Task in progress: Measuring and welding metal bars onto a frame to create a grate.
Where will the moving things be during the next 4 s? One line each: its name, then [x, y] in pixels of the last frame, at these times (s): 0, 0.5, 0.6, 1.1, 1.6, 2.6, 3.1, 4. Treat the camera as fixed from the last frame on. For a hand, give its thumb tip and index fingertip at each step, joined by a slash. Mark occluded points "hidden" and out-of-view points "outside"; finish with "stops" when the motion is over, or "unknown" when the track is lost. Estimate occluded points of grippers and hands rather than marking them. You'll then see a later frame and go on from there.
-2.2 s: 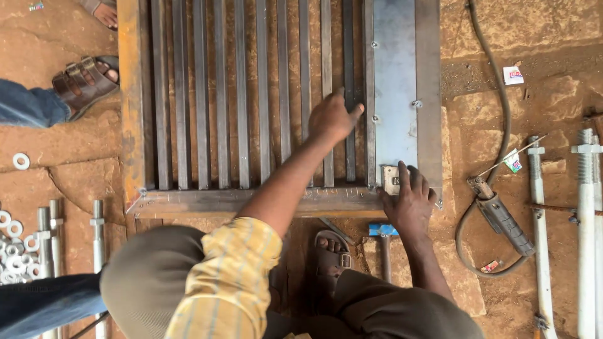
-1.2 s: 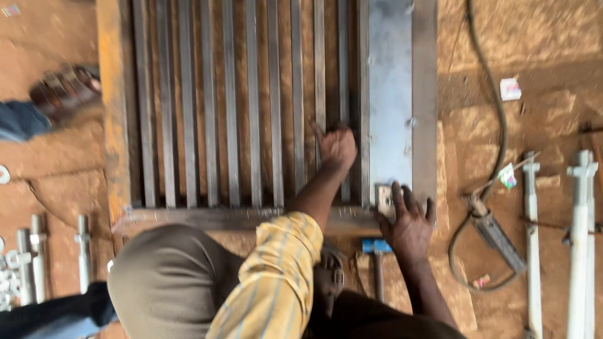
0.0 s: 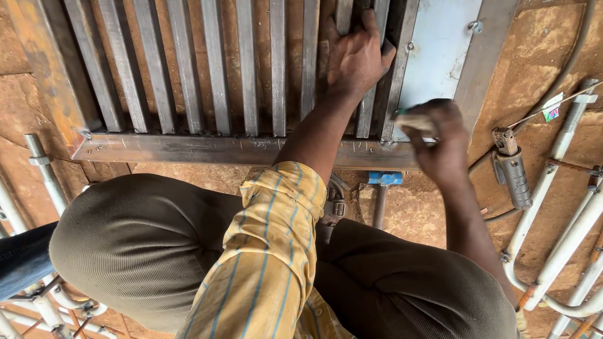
green and white tape measure: [424, 120] [476, 127] [505, 131] [484, 127] [470, 128] [512, 122] [509, 123] [480, 127]
right hand: [411, 121]/[417, 111] [472, 136]/[444, 119] [489, 145]/[471, 124] [477, 142]/[459, 128] [462, 145]/[442, 127] [494, 146]/[483, 128] [493, 148]/[478, 127] [465, 143]/[451, 129]

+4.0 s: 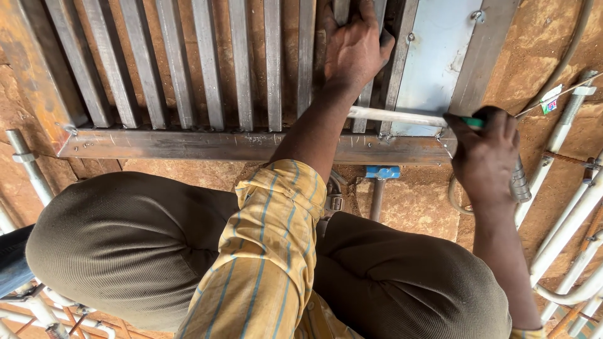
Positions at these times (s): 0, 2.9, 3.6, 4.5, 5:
green and white tape measure: [483, 121] [435, 180] stops
welding electrode holder with rod and cable: [518, 177] hidden [540, 72] [533, 74] [522, 93]

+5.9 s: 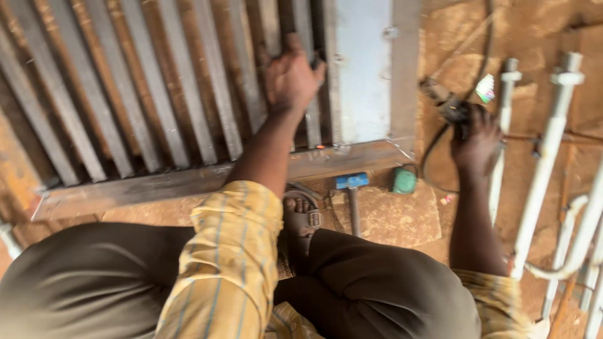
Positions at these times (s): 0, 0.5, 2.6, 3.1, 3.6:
green and white tape measure: [404, 180] [429, 182] hidden hidden [91, 228]
welding electrode holder with rod and cable: [454, 111] [475, 121] [475, 121] [475, 121] [470, 117]
left hand: [322, 64]/[287, 33] [327, 41]/[295, 11] unknown
right hand: [457, 124]/[467, 107] [408, 183]/[434, 168] [360, 201]/[377, 189] [414, 178]/[445, 167] [456, 120]/[474, 104]

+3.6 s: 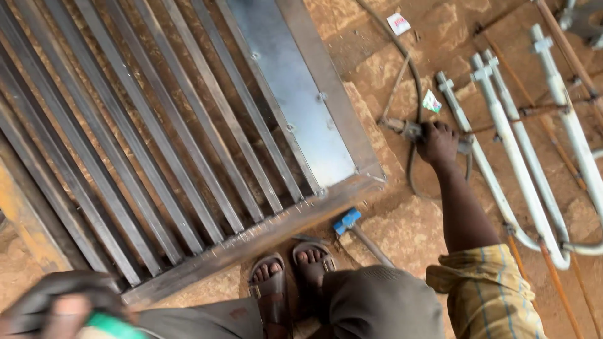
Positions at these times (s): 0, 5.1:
green and white tape measure: [108, 330] outside
blue-headed hammer: [358, 233] outside
left hand: [88, 293]/[101, 280] outside

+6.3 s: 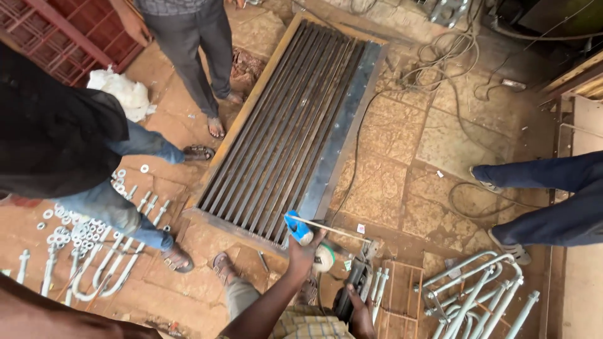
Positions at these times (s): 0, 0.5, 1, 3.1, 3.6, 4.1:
green and white tape measure: [323, 257] [312, 260] [302, 252] [293, 219] [329, 163] [397, 161]
blue-headed hammer: [301, 235] [292, 233] [273, 233] [284, 199] [319, 152] [382, 147]
left hand: [322, 232]/[317, 226] [309, 235]/[296, 229] [297, 226]/[288, 218] [298, 199]/[292, 206] [331, 148]/[323, 154] [395, 146]/[388, 152]

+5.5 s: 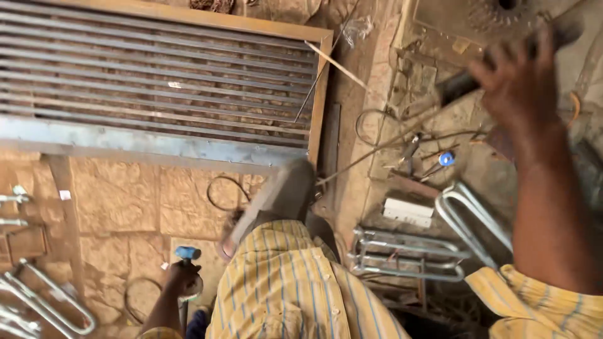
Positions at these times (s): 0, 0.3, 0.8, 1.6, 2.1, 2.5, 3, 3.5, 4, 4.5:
green and white tape measure: [191, 289] [226, 296] [264, 231] [325, 80] [376, 51] [350, 64] [340, 61] [316, 27] [323, 2] [350, 34]
welding electrode holder with rod and cable: [471, 83] outside outside outside outside outside outside outside outside hidden
blue-headed hammer: [187, 264] [222, 270] [256, 208] [299, 82] [354, 69] [330, 80] [324, 75] [298, 24] [306, 9] outside
left hand: [200, 266]/[195, 269] [234, 274]/[228, 275] [270, 211]/[262, 213] [302, 69]/[302, 76] [347, 62]/[350, 64] [323, 73]/[326, 74] [319, 67]/[321, 70] [302, 17]/[299, 24] outside/[308, 1] [337, 23]/[335, 32]
right hand: [493, 76]/[477, 70] outside outside outside outside outside outside outside [338, 1]/[327, 2] outside

